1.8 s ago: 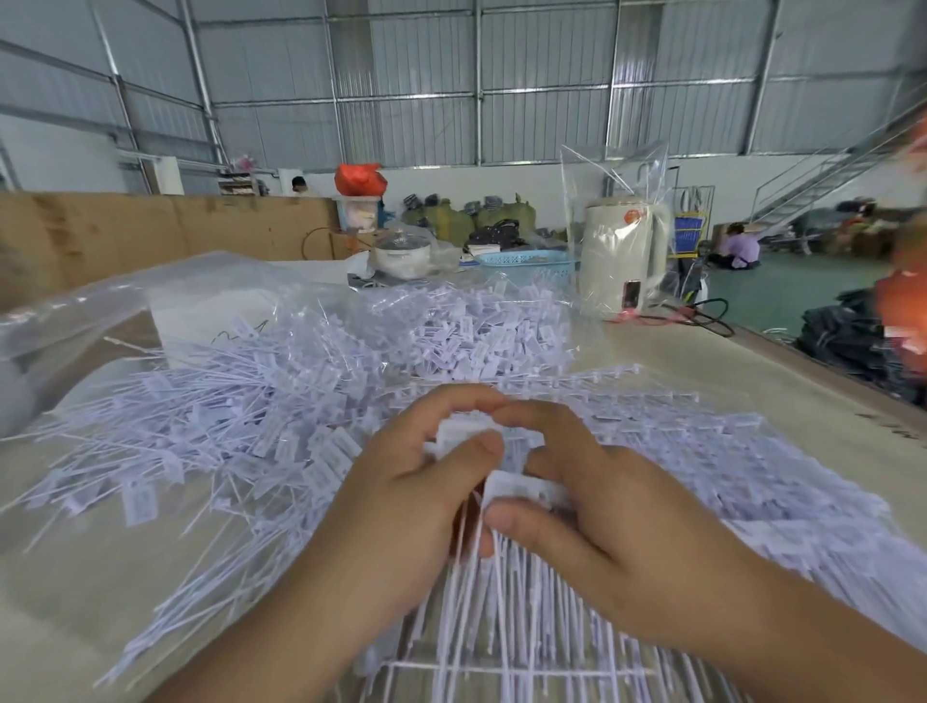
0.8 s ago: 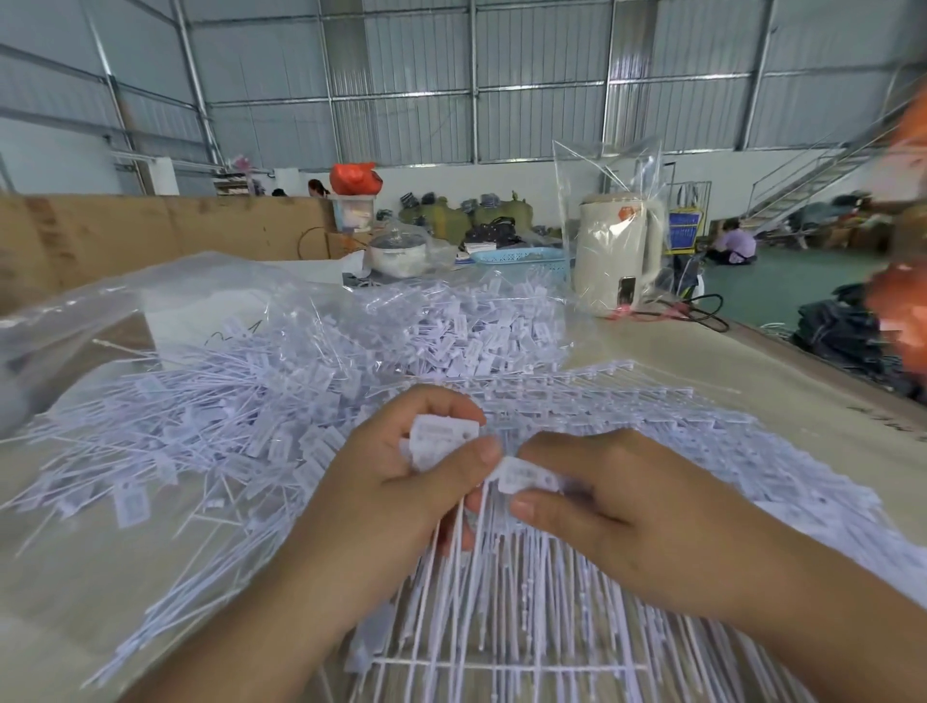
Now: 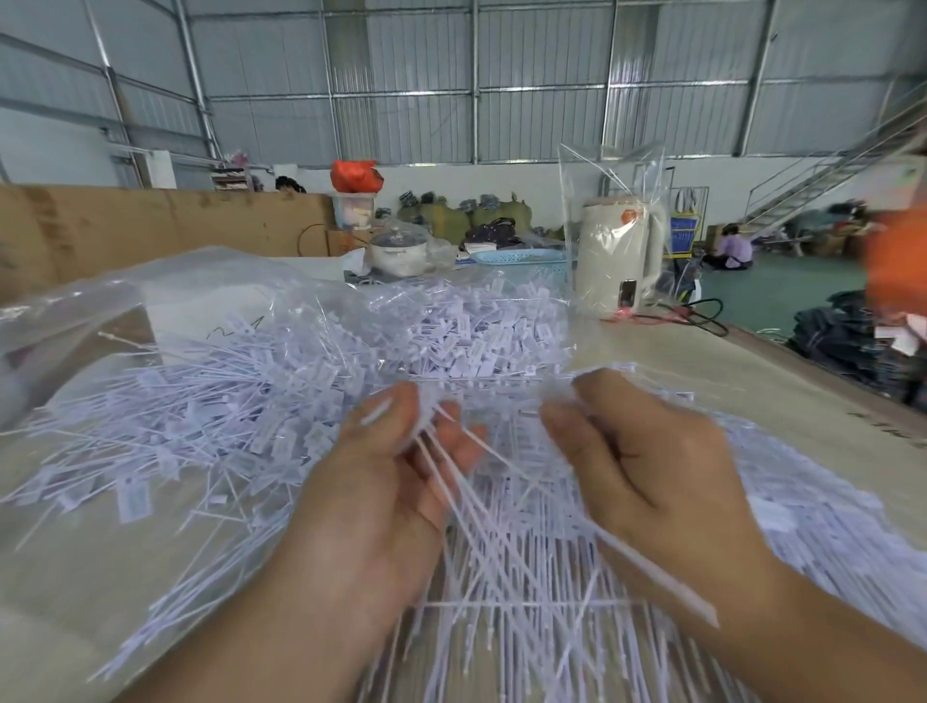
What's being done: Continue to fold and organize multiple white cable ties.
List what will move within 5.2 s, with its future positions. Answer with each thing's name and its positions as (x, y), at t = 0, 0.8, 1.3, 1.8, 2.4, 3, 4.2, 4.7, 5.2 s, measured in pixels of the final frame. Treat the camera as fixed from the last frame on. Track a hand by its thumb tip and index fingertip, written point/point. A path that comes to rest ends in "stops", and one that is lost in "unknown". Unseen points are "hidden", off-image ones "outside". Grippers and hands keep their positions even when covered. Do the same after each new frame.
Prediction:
bunch of white cable ties: (442, 442) (488, 472) (497, 453) (496, 478) (485, 457) (431, 437) (476, 455) (482, 446) (476, 450)
left hand: (433, 390)/(440, 384) (516, 440)/(500, 445) (492, 415)/(490, 427) (520, 428)/(513, 444) (499, 444)/(477, 416) (409, 382)/(405, 378) (539, 463)/(514, 434) (502, 431)/(484, 406) (524, 448)/(504, 423)
right hand: (546, 404)/(587, 454) (528, 523)/(509, 374) (518, 446)/(558, 467) (504, 511)/(493, 395) (523, 478)/(536, 471) (549, 398)/(587, 436) (487, 515)/(477, 363) (512, 436)/(577, 489) (499, 500)/(489, 368)

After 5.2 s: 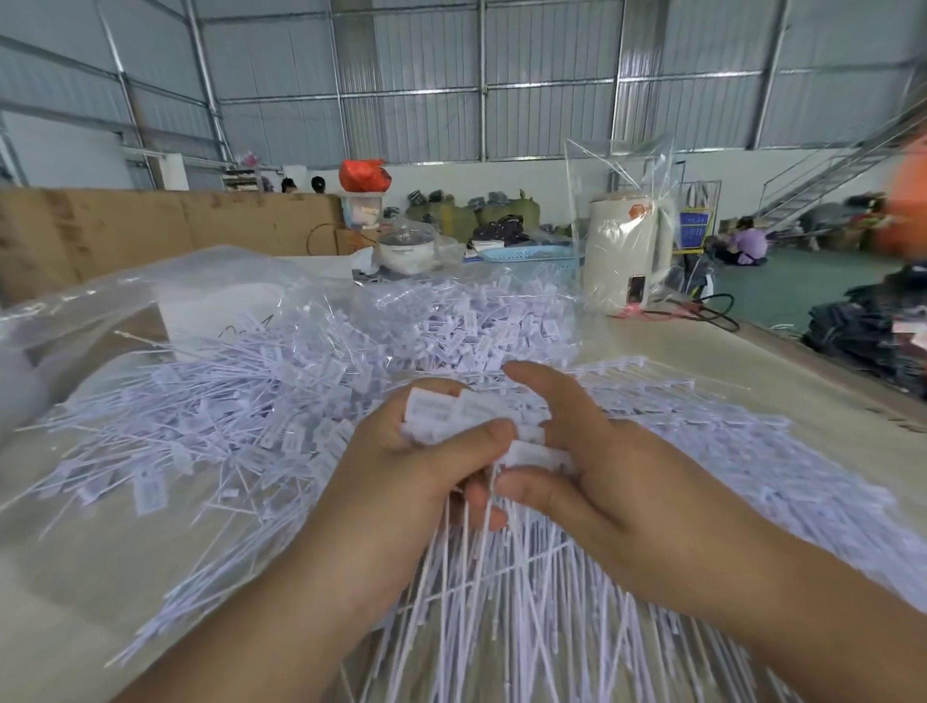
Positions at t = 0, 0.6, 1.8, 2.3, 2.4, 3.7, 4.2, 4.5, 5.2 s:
bunch of white cable ties: (478, 442) (481, 447) (416, 415) (481, 439) (479, 437) (481, 445) (503, 433) (447, 419) (359, 552)
single white cable tie: (481, 578) (481, 578) (481, 578) (481, 578) (481, 578) (481, 578) (481, 578) (481, 578) (445, 551)
left hand: (525, 440)/(506, 416) (530, 455)/(513, 432) (429, 387)/(430, 367) (531, 461)/(513, 426) (526, 460)/(506, 418) (516, 452)/(515, 423) unknown
right hand: (500, 490)/(491, 361) (491, 490)/(481, 375) (559, 392)/(576, 413) (493, 483)/(491, 417) (492, 481)/(489, 418) (506, 450)/(486, 443) (523, 420)/(506, 425) (503, 442)/(526, 374) (514, 514)/(522, 549)

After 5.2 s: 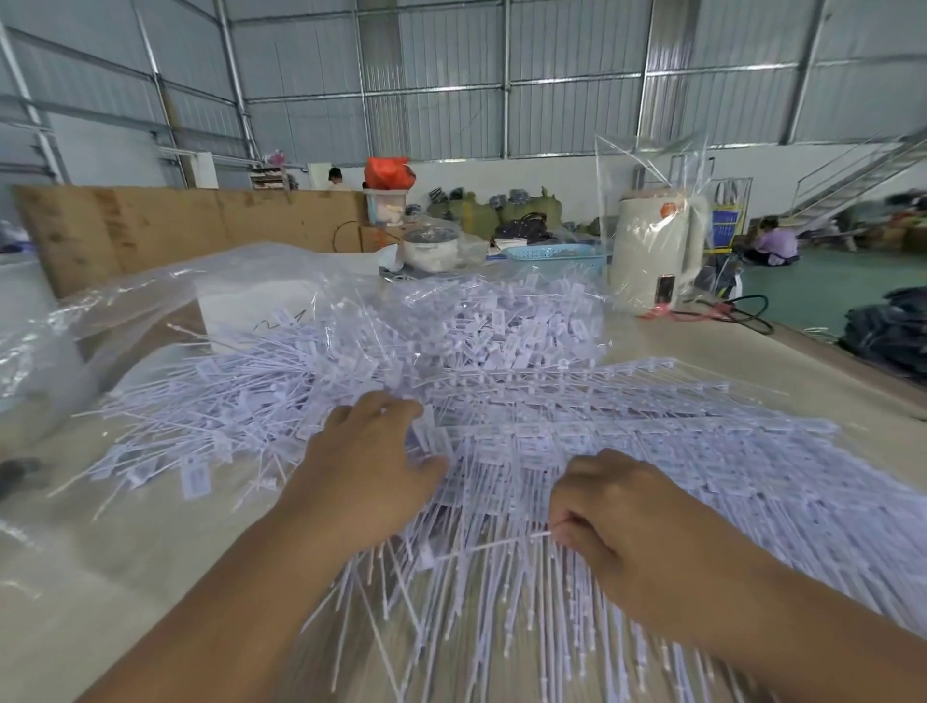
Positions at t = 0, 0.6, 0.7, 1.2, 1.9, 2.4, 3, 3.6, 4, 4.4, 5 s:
single white cable tie: (485, 546) (495, 433) (504, 429) hidden hidden hidden hidden hidden hidden hidden hidden
strip of white cable ties: (630, 431) (630, 431) (630, 431) (630, 431) (630, 431) (630, 431) (557, 426) (584, 427) (641, 438) (705, 394) (667, 390)
left hand: (446, 450)/(418, 391) (445, 367)/(479, 424) (482, 376)/(512, 433) (371, 410)/(389, 405) (423, 458)/(424, 421) (398, 462)/(406, 422) (446, 450)/(440, 428) (496, 425)/(493, 429) (541, 439)/(535, 459) (532, 442)/(499, 423) (467, 399)/(452, 404)
right hand: (550, 512)/(558, 547) (580, 449)/(582, 478) (577, 456)/(580, 481) (540, 521)/(565, 539) (550, 502)/(548, 445) (553, 465)/(577, 490) (545, 439)/(549, 412) (572, 445)/(571, 419) (609, 447)/(604, 455) (636, 401)/(656, 399) (643, 414)/(638, 391)

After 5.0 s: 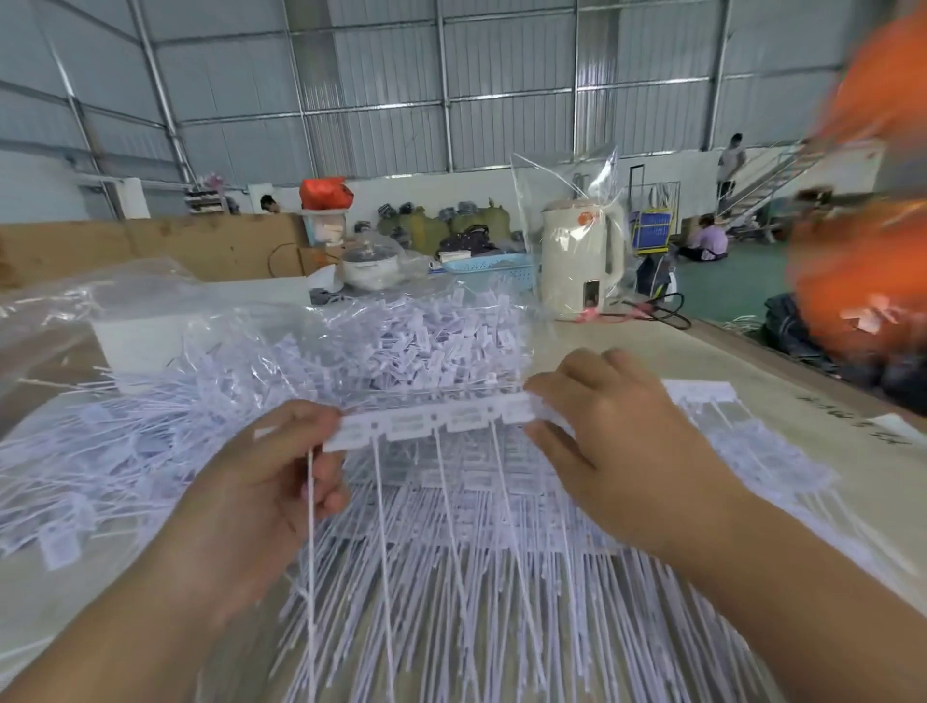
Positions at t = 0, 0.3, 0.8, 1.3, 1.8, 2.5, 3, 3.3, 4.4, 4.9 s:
strip of white cable ties: (514, 407) (496, 391) (481, 441) (480, 489) (466, 449) (457, 439) (471, 509) (459, 508) (450, 498) (445, 470)
left hand: (342, 430)/(335, 435) (375, 437)/(387, 454) (400, 462)/(379, 464) (409, 475)/(429, 463) (390, 418)/(425, 431) (274, 391)/(296, 391) (450, 493)/(460, 495) (436, 474)/(452, 488) (442, 470)/(442, 486) (423, 461)/(430, 476)
right hand: (527, 425)/(528, 402) (545, 389)/(537, 395) (487, 427)/(489, 435) (443, 507)/(492, 517) (440, 440)/(498, 479) (445, 448)/(498, 495) (432, 534)/(446, 511) (446, 519)/(495, 541) (429, 514)/(457, 520) (438, 469)/(503, 504)

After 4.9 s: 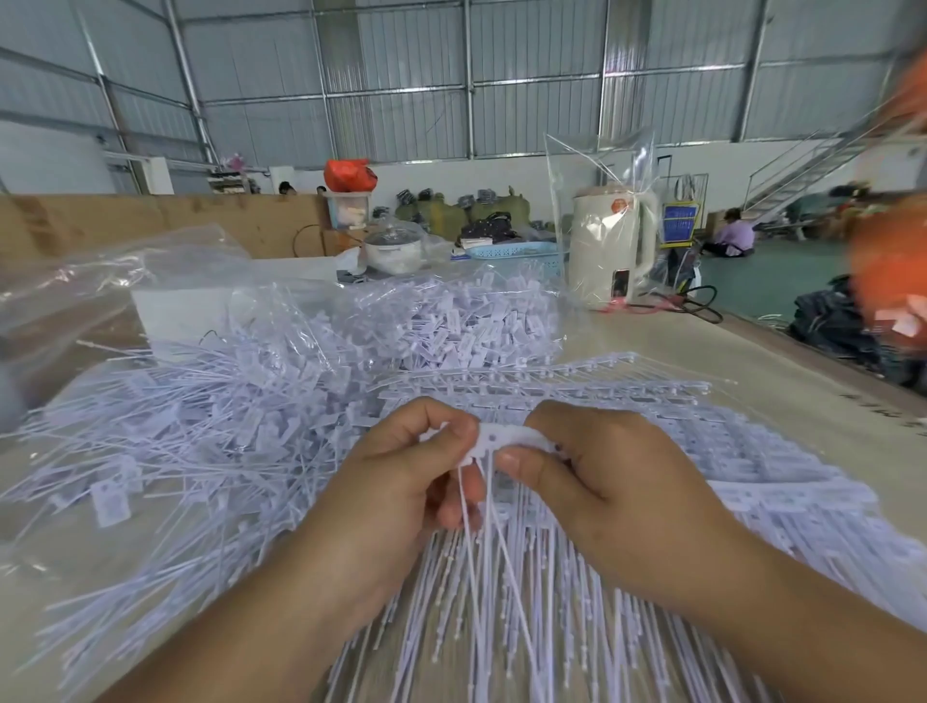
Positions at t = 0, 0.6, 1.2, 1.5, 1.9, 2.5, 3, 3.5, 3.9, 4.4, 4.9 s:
strip of white cable ties: (507, 442) (491, 465) (493, 470) (491, 463) (487, 426) (445, 430) (498, 484) (492, 470) (464, 447) (509, 484) (498, 474)
left hand: (478, 434)/(483, 449) (470, 434)/(495, 431) (467, 447)/(484, 445) (469, 440)/(485, 434) (457, 404)/(482, 387) (415, 390)/(446, 392) (504, 445)/(511, 460) (475, 436)/(492, 442) (431, 400)/(452, 418) (511, 456)/(519, 449) (491, 445)/(482, 374)
right hand: (492, 443)/(557, 481) (463, 498)/(454, 420) (493, 496)/(527, 499) (496, 476)/(541, 502) (500, 432)/(542, 453) (524, 405)/(567, 444) (478, 514)/(470, 395) (501, 467)/(567, 493) (526, 410)/(563, 425) (474, 504)/(472, 470) (477, 490)/(503, 502)

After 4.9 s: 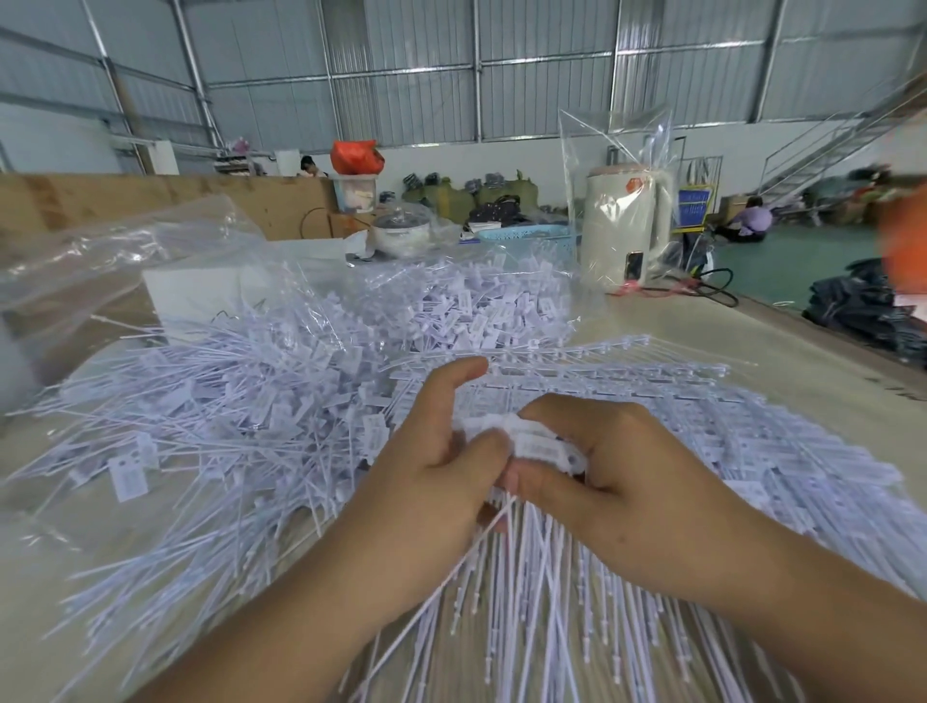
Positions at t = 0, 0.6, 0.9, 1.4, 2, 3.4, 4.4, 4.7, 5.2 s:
strip of white cable ties: (519, 449) (529, 452) (514, 449) (485, 435) (495, 427) (484, 402) (493, 433) (485, 410) (456, 411)
left hand: (512, 421)/(501, 349) (565, 491)/(544, 396) (558, 474)/(569, 439) (521, 439)/(529, 417) (526, 421)/(542, 404) (511, 367)/(513, 351) (553, 438)/(537, 436) (521, 403)/(513, 407) (487, 382)/(493, 408)
right hand: (498, 465)/(524, 478) (516, 468)/(503, 472) (482, 461)/(482, 453) (497, 479)/(496, 352) (499, 458)/(523, 468) (522, 415)/(525, 355) (511, 472)/(533, 492) (508, 431)/(555, 455) (530, 405)/(524, 349)

